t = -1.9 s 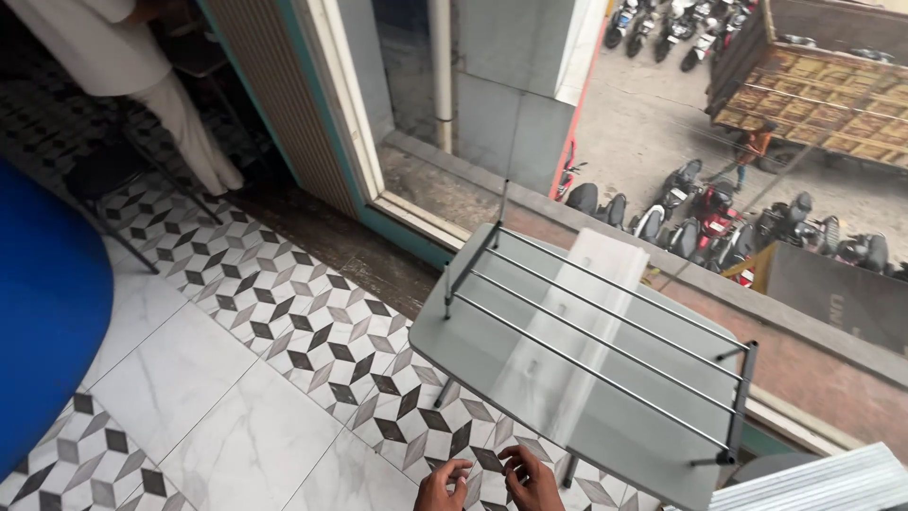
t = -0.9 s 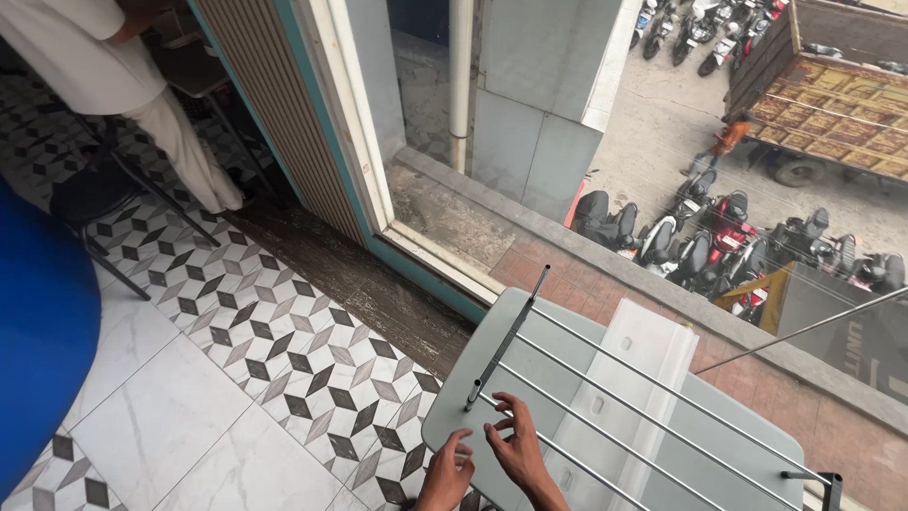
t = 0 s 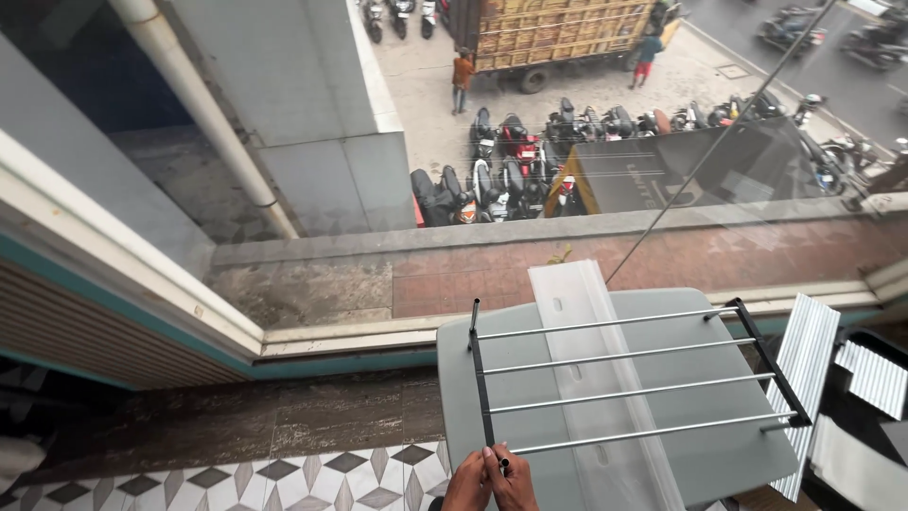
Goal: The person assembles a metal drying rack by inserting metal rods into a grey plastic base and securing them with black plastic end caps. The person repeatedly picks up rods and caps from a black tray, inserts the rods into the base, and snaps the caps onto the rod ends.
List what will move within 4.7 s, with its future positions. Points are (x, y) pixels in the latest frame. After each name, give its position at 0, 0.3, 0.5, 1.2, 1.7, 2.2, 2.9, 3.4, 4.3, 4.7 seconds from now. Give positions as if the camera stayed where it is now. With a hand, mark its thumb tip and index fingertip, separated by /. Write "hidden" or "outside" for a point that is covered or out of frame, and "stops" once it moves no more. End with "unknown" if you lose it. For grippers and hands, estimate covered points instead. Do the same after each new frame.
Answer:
short silver metal tube: (502, 463) (507, 459) (512, 460) (513, 467) (513, 467) (515, 465) (513, 463) (508, 465) (510, 459) (559, 414)
right hand: (487, 450)/(488, 466) (495, 437)/(497, 466) (500, 436)/(501, 466) (500, 442)/(503, 473) (500, 443)/(501, 475) (494, 449)/(497, 470) (502, 434)/(504, 472) (490, 439)/(498, 471) (491, 434)/(505, 471) (551, 387)/(556, 429)

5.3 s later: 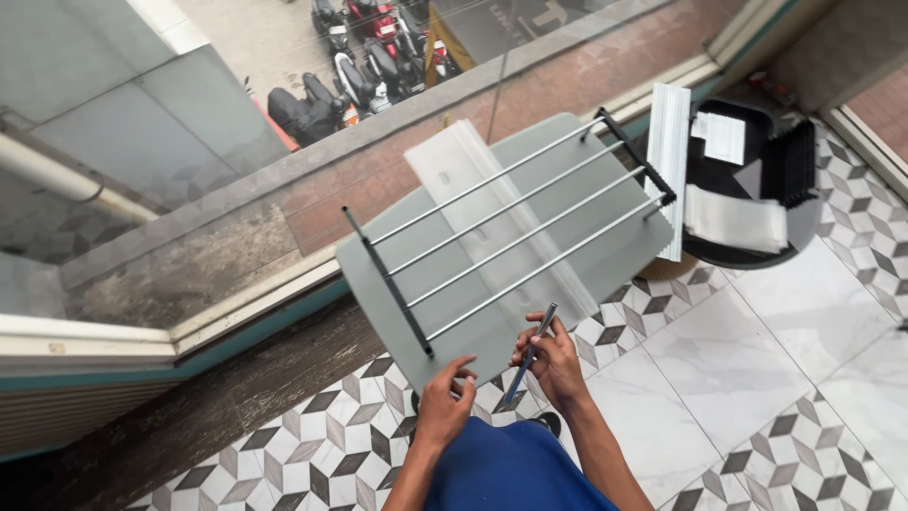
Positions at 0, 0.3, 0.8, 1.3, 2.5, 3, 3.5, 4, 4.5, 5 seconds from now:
short silver metal tube: (531, 352) (622, 378) (760, 431) (810, 400) outside outside (886, 167) (779, 161) (746, 136) (742, 132)
left hand: (472, 380)/(473, 354) (596, 426)/(594, 408) (736, 480)/(734, 466) (789, 442)/(779, 432) (852, 257)/(848, 267) (846, 235)/(848, 240) (768, 287)/(757, 285) (752, 305)/(711, 289) (736, 313)/(694, 293) (736, 316)/(694, 296)
right hand: (535, 339)/(529, 319) (629, 367)/(621, 343) (767, 445)/(754, 417) (817, 410)/(804, 387) outside/(900, 239) outside (895, 166)/(875, 163) (780, 162)/(776, 161) (745, 140)/(747, 136) (744, 137)/(746, 133)

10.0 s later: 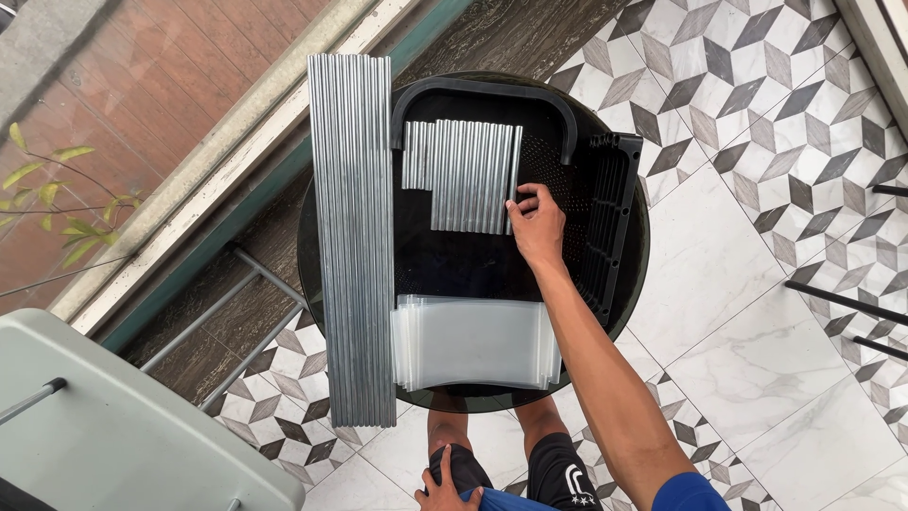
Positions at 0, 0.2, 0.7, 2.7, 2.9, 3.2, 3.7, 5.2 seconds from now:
right hand: (508, 205)/(519, 192) (508, 204)/(518, 194) (509, 205)/(519, 191) (538, 452)/(535, 432) (540, 478)/(539, 456) outside/(547, 498) outside outside

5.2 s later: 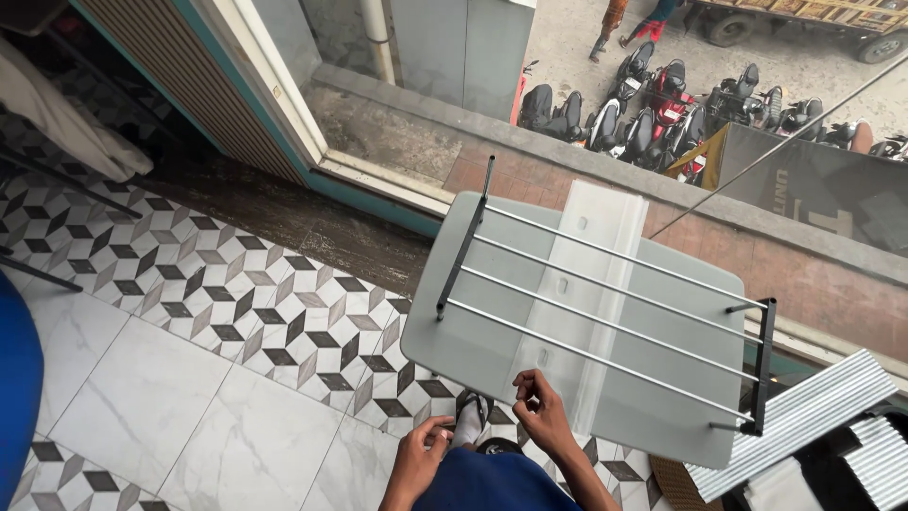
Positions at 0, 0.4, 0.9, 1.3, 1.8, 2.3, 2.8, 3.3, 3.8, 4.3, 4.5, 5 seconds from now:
short silver metal tube: (488, 176) (488, 176) (488, 176) (490, 192) (487, 194) (504, 155) (524, 222) (539, 321) outside outside outside outside
left hand: (445, 434)/(451, 420) (439, 332)/(446, 320) (474, 229)/(471, 213) (493, 231)/(485, 218) (497, 237)/(486, 214) (484, 211)/(488, 210) (487, 203)/(491, 196) (486, 306)/(501, 304) outside outside outside outside
right hand: (521, 403)/(518, 389) (508, 311)/(509, 298) (483, 208)/(497, 186) (479, 179)/(482, 192) (487, 173)/(478, 203) (498, 134)/(492, 167) (541, 206)/(528, 236) (552, 322)/(566, 310) outside outside outside outside

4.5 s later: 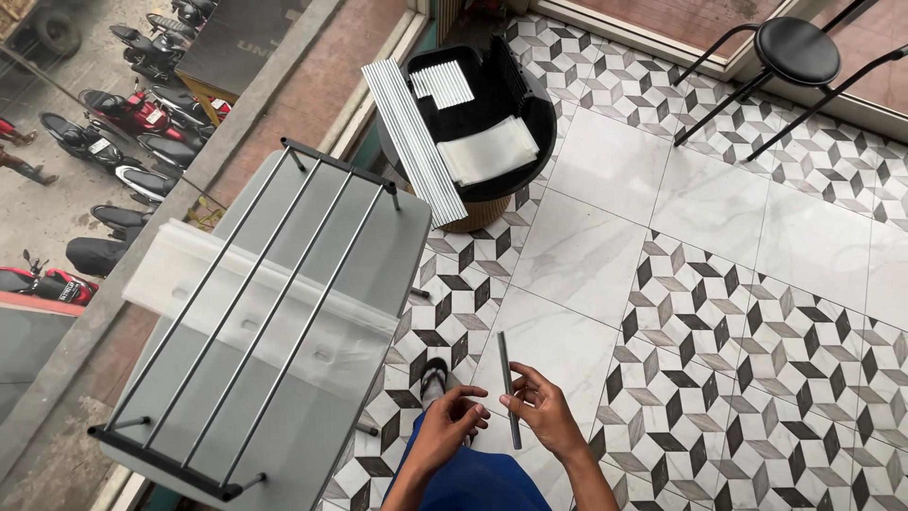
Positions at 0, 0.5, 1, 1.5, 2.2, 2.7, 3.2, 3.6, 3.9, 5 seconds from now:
short silver metal tube: (509, 390) (515, 283) (535, 217) (565, 145) (537, 96) (509, 77) (462, 78) (451, 72) stops
left hand: (483, 407)/(486, 396) (508, 273)/(505, 278) (507, 207)/(511, 214) (529, 147)/(534, 151) (506, 116)/(511, 118) (485, 113)/(490, 115) (463, 116)/(445, 113) (457, 119)/(440, 112) stops
right hand: (501, 399)/(505, 370) (512, 292)/(513, 283) (536, 218)/(532, 220) (568, 143)/(560, 148) (540, 94)/(533, 99) (510, 76)/(509, 82) (463, 80)/(465, 81) (452, 75)/(454, 74) stops

